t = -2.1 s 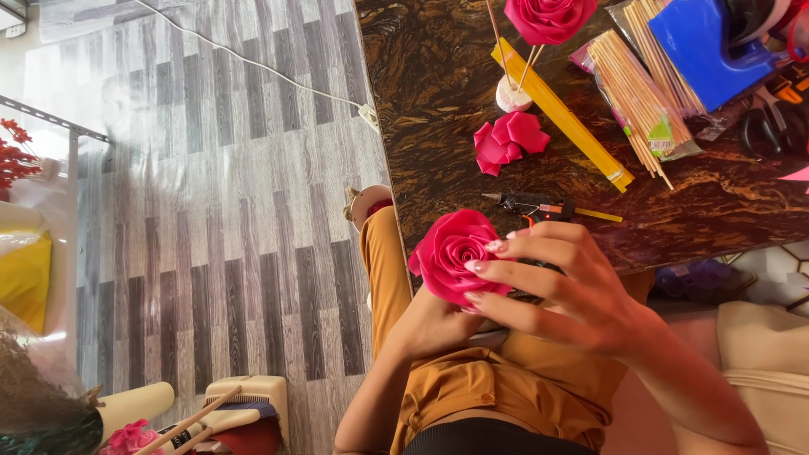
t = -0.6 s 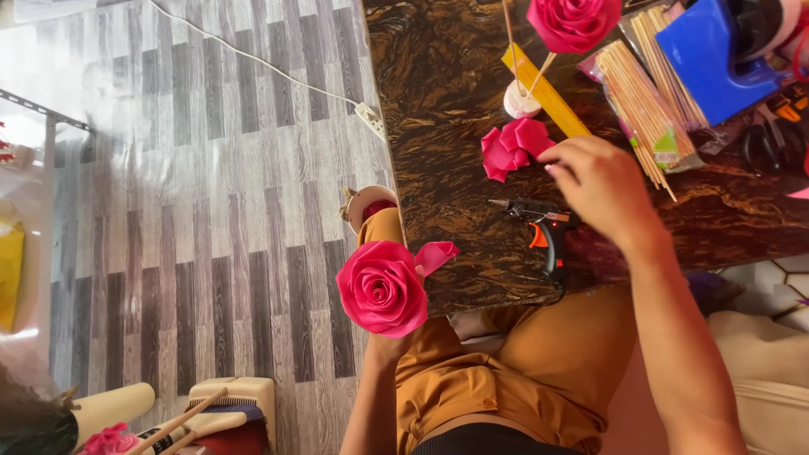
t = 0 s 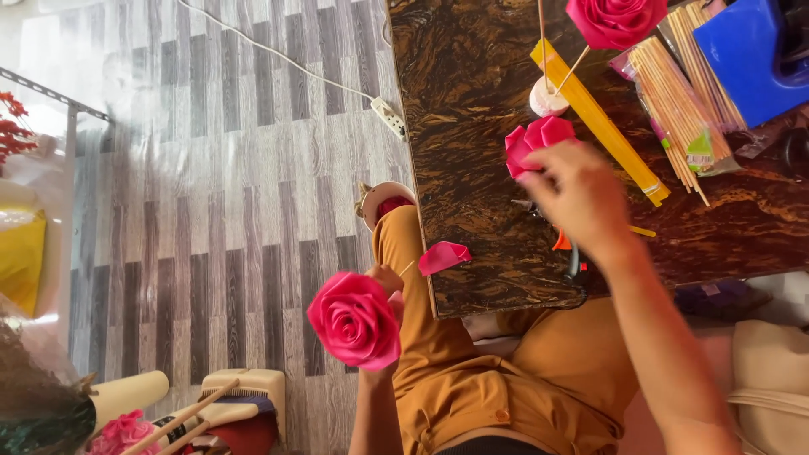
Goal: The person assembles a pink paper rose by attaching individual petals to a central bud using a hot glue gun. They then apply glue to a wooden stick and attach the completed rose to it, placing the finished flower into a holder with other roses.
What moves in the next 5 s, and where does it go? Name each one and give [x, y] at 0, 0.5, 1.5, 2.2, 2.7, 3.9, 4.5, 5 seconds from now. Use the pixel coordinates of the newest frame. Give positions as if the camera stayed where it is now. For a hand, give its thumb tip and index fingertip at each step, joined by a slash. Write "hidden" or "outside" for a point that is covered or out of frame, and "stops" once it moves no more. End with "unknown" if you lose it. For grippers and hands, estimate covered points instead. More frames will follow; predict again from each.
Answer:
pink paper rose on a wooden stick: [354, 320] [390, 326] [495, 334] [508, 317] [518, 297] [516, 400] [469, 353] [440, 346]
pink paper petal: hidden [573, 149] [541, 309] [551, 302] [549, 272] [556, 373] [546, 333] [523, 307]
pink paper petal: [444, 258] [444, 258] [444, 258] [444, 258] [444, 258] [464, 333] hidden hidden
left hand: [430, 292]/[423, 288] [421, 290]/[411, 287] [517, 309]/[489, 312] [535, 314]/[513, 301] [546, 306]/[514, 286] [541, 377]/[517, 367] [523, 384]/[505, 324] [501, 326]/[483, 277]
right hand: [524, 178]/[525, 165] [597, 143]/[588, 140] [557, 329]/[557, 309] [568, 349]/[573, 266] [572, 325]/[569, 255] [582, 425]/[561, 330] [564, 340]/[574, 329] [527, 318]/[529, 303]

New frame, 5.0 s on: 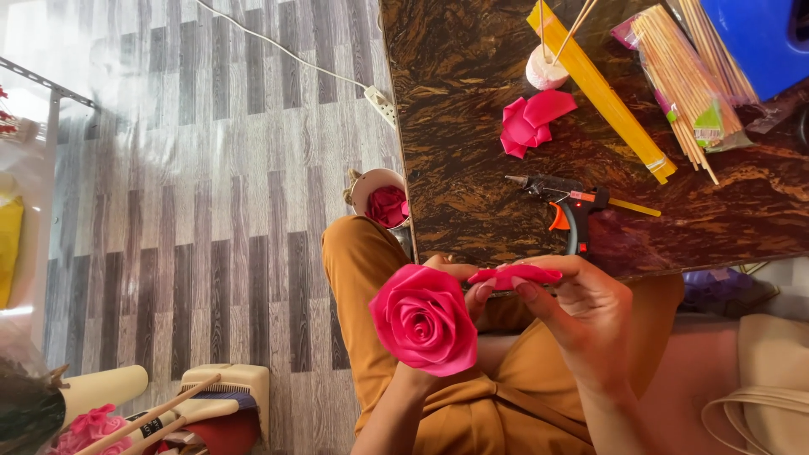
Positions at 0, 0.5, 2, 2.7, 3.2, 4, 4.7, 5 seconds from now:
pink paper rose on a wooden stick: [423, 321] [401, 240] [398, 261] [393, 267] [394, 274] [383, 272] [385, 260] [382, 259]
black and orange hot glue gun: [568, 198] [565, 196] [556, 240] [549, 242] [552, 237] [566, 235] [576, 232] [573, 234]
pink paper petal: [514, 276] [448, 206] [463, 231] [453, 236] stops
left hand: [490, 299]/[471, 246] [418, 265]/[400, 231] [399, 262]/[380, 235] [400, 257]/[381, 234] [399, 253]/[379, 233] [444, 254]/[413, 226] [439, 262]/[408, 241] [437, 261]/[402, 235]
right hand: [518, 285]/[521, 269] [547, 215]/[598, 219] [548, 249]/[583, 211] [541, 253]/[578, 217] [541, 249]/[582, 212] [554, 250]/[596, 213] [564, 248]/[602, 211] [560, 254]/[599, 215]

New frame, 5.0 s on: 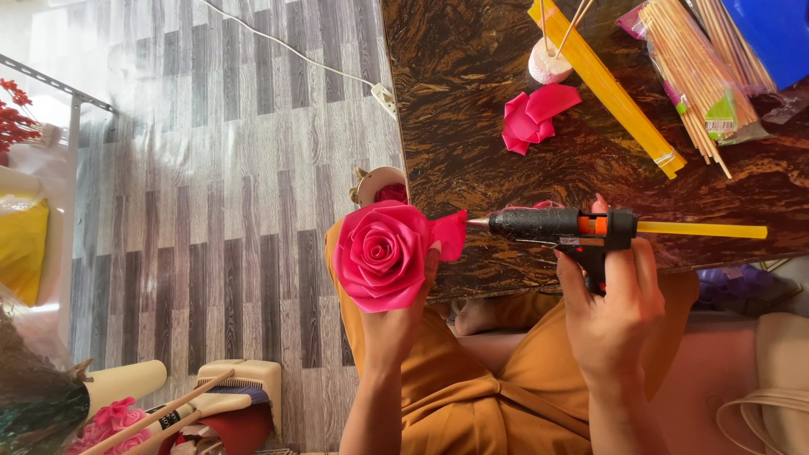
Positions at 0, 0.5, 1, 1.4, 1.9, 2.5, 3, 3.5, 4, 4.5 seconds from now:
pink paper rose on a wooden stick: [380, 255] [373, 255] [373, 255] [352, 271] [361, 271] [400, 283] [422, 277] [450, 275] [460, 279] [466, 277]
black and orange hot glue gun: [571, 229] [563, 239] [571, 205] [556, 202] stops
pink paper petal: [446, 235] [440, 234] [447, 232] [432, 241] [447, 240] [488, 238] [511, 255] stops
left hand: [435, 257]/[401, 231] [431, 252]/[403, 238] [438, 258]/[391, 227] [420, 268]/[367, 241] [433, 266]/[385, 239] [442, 266]/[404, 244] [431, 250]/[412, 233] [434, 249]/[416, 229] [440, 255]/[424, 234] [445, 262]/[433, 238]
right hand: [561, 248]/[601, 209] [558, 257]/[593, 218] [550, 226]/[596, 221] [546, 223]/[591, 208] [573, 236]/[590, 236] [489, 249]/[484, 231] [532, 252]/[519, 233] [530, 248]/[525, 226] [524, 256]/[520, 239] [518, 263]/[512, 244]

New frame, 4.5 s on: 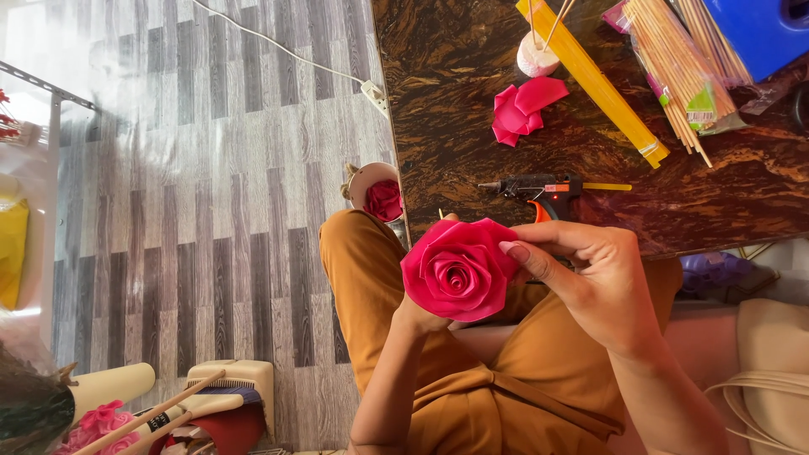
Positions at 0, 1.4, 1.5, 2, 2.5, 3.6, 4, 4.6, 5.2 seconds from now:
pink paper rose on a wooden stick: [458, 269] [465, 273] [465, 273] [471, 275] [471, 277] [477, 282] [466, 277] [455, 268] [409, 291]
left hand: [436, 256]/[424, 233] [443, 269]/[440, 243] [445, 270]/[442, 243] [494, 280]/[492, 238] [490, 295]/[494, 250] [498, 296]/[475, 269] [501, 283]/[464, 265] [473, 275]/[452, 261] [421, 273]/[403, 259]
right hand: [509, 251]/[502, 233] [525, 259]/[511, 234] [525, 258]/[507, 230] [530, 250]/[509, 239] [517, 252]/[489, 240] [510, 256]/[487, 255] [514, 281]/[495, 242] [565, 246]/[531, 220] [365, 320]/[348, 295]

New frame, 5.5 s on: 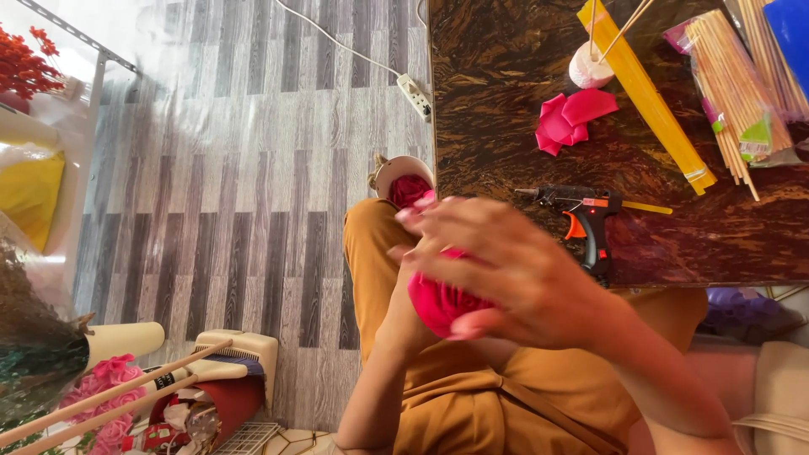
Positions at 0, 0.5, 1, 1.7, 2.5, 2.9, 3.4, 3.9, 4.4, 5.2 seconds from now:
pink paper rose on a wooden stick: [449, 293] [440, 282] [445, 281] [435, 273] [510, 325] [606, 168] [642, 172] [541, 217] [529, 202] [542, 252]
left hand: [446, 275]/[432, 258] [442, 275]/[431, 257] [440, 277]/[434, 256] [442, 283]/[440, 261] [523, 329]/[521, 284] [407, 248]/[393, 219] [353, 299]/[345, 273] [482, 295]/[454, 236] [565, 265]/[579, 228] [551, 236]/[558, 223]
right hand: [459, 334]/[408, 265] [408, 343]/[378, 288] [434, 343]/[395, 302] [396, 327]/[374, 285] [501, 284]/[488, 263] [592, 135]/[598, 109] [647, 124]/[673, 95] [662, 232]/[646, 205] [683, 226]/[700, 232] [536, 260]/[540, 231]

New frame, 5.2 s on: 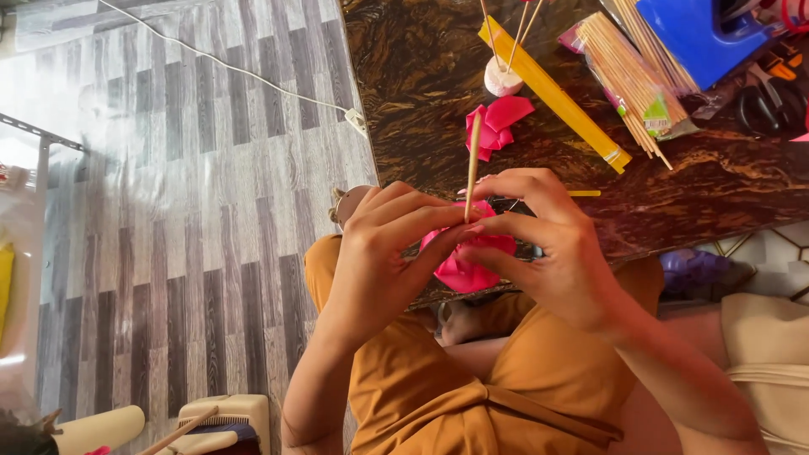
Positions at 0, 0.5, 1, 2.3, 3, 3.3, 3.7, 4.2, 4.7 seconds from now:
pink paper rose on a wooden stick: [469, 248] [462, 236] [412, 200] [462, 243] [444, 236] [391, 218] [430, 216] [449, 234] [465, 239]
left hand: [471, 231]/[474, 218] [444, 218]/[445, 215] [386, 185]/[389, 177] [451, 253]/[460, 239] [407, 241]/[406, 233] [344, 195]/[358, 193] [398, 197]/[409, 194] [407, 209]/[415, 201] [380, 250]/[390, 251]
right hand: [468, 256]/[467, 229] [578, 250]/[576, 244] unknown

